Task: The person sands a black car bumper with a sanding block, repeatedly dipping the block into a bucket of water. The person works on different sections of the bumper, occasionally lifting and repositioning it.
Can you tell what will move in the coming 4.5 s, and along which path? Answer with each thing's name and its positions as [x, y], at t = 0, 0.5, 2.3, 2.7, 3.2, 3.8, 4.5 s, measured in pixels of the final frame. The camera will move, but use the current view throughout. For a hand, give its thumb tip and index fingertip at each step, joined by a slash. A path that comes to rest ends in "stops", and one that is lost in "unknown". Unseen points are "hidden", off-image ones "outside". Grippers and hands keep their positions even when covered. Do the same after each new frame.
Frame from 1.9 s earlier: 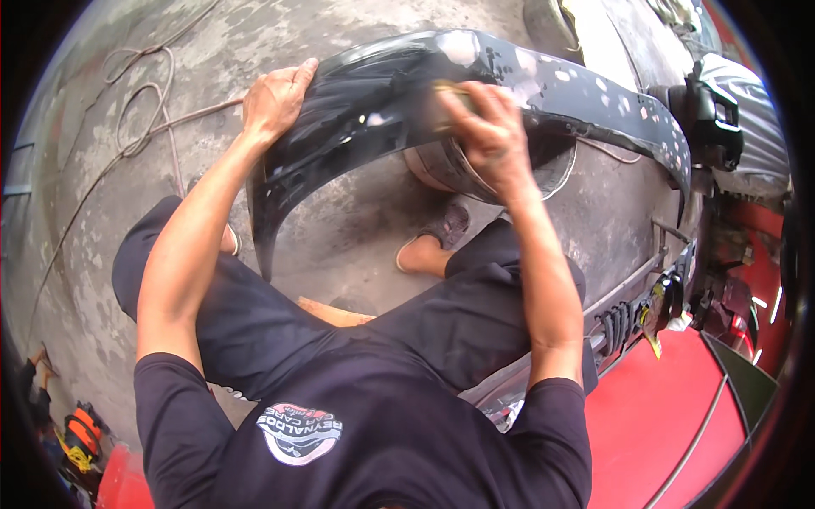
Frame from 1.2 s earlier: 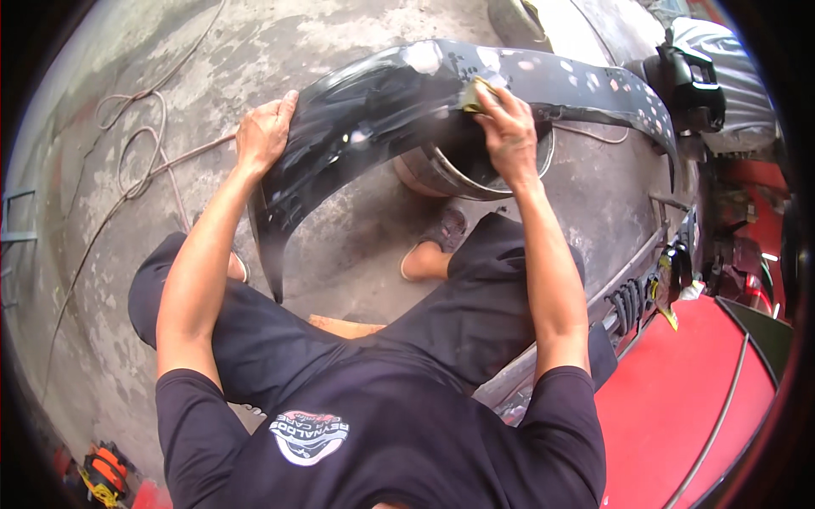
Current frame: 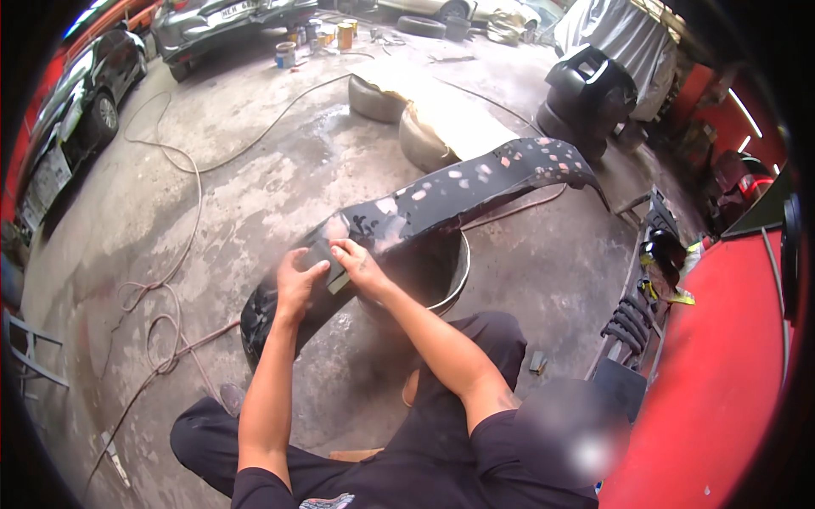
sanding block with yellow sandpaper: [327, 266] [308, 266] [333, 273] [347, 264] [359, 252] [353, 249] [355, 260]
left hand: [328, 264]/[310, 248] [315, 258]/[305, 250] [331, 282]/[344, 263] [342, 284]/[351, 262] [350, 271]/[360, 253] [350, 264]/[358, 246] [344, 280]/[359, 260]
right hand: [332, 249]/[329, 247] [313, 287]/[315, 253] [349, 222]/[344, 206] stops

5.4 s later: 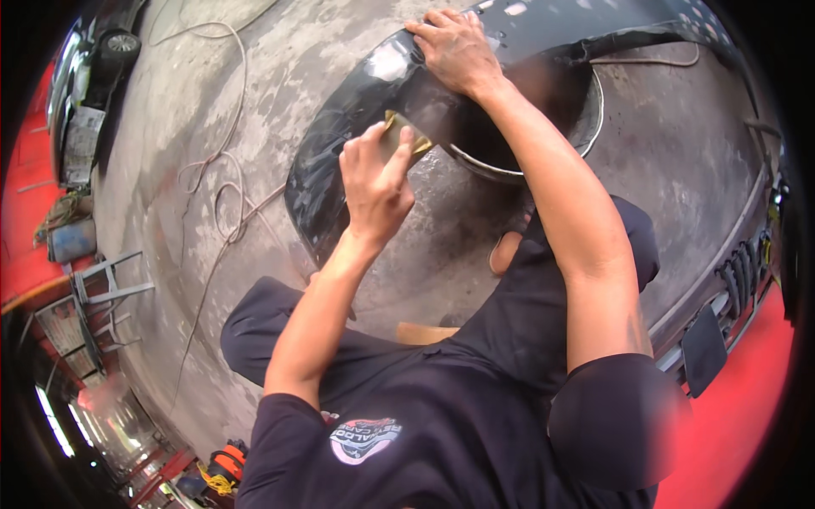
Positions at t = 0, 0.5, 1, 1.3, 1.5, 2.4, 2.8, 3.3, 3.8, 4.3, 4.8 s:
sanding block with yellow sandpaper: [402, 139] [426, 110] [438, 100] [449, 93] [405, 147] [429, 108] [439, 98] [419, 116] [407, 111] [413, 89] [409, 119]
left hand: [399, 164]/[411, 123] [418, 146]/[430, 104] [423, 136]/[440, 95] [442, 121]/[456, 88] [408, 166]/[417, 132] [422, 143]/[432, 102] [429, 136]/[444, 95] [406, 138]/[420, 107] [393, 138]/[413, 105] [404, 113]/[416, 84] [397, 142]/[418, 113]

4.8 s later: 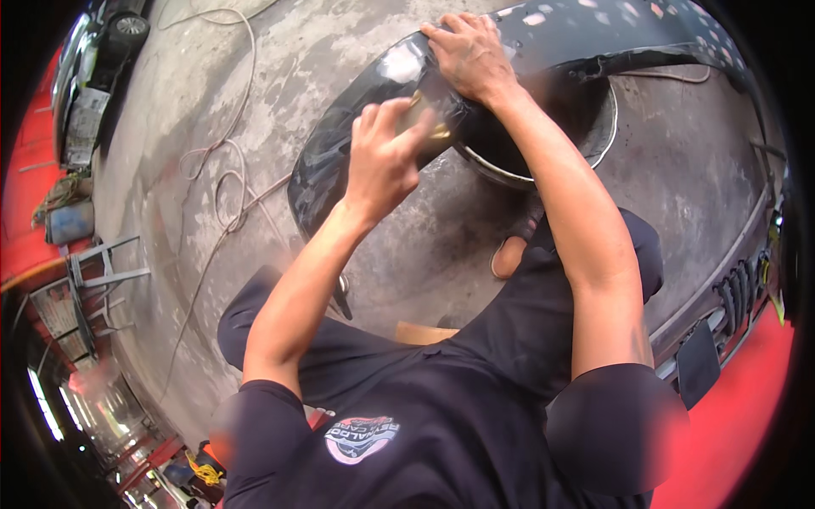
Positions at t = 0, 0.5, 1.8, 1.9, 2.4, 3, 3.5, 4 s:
sanding block with yellow sandpaper: [423, 120] [436, 97] [446, 99] [429, 117] [432, 114] [412, 118] [440, 88] [406, 125]
left hand: [409, 142]/[433, 113] [416, 125]/[440, 94] [423, 128]/[450, 101] [415, 141]/[438, 114] [413, 138]/[436, 110] [397, 143]/[421, 113] [437, 112]/[447, 86] [407, 146]/[416, 118]

